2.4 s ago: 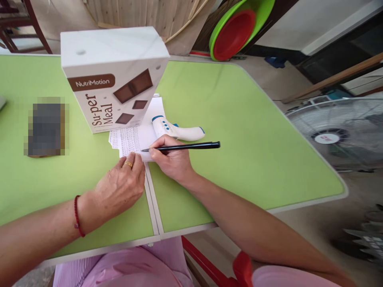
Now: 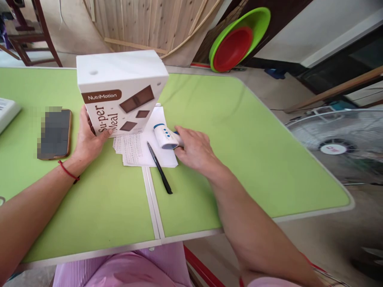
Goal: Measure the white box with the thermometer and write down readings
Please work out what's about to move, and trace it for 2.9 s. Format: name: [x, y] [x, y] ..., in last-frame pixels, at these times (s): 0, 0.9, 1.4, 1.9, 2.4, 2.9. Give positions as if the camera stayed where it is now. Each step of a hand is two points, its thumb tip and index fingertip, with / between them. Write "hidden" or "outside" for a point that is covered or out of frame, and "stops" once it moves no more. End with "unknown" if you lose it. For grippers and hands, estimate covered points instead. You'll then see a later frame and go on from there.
white NutriMotion Super Meal box: [122, 97] [132, 102] [134, 102] [136, 102] [134, 102] hidden
white and blue infrared thermometer: [169, 138] [157, 154] [155, 153] [156, 153] [157, 153] [175, 130]
left hand: [116, 129]/[100, 107] [119, 130]/[112, 117] [120, 131]/[110, 118] [121, 131]/[110, 115] [120, 131]/[112, 119] unknown
right hand: [178, 146]/[172, 129] [145, 167]/[150, 167] [143, 164]/[142, 158] [142, 165]/[142, 158] [146, 164]/[147, 163] [171, 144]/[169, 130]

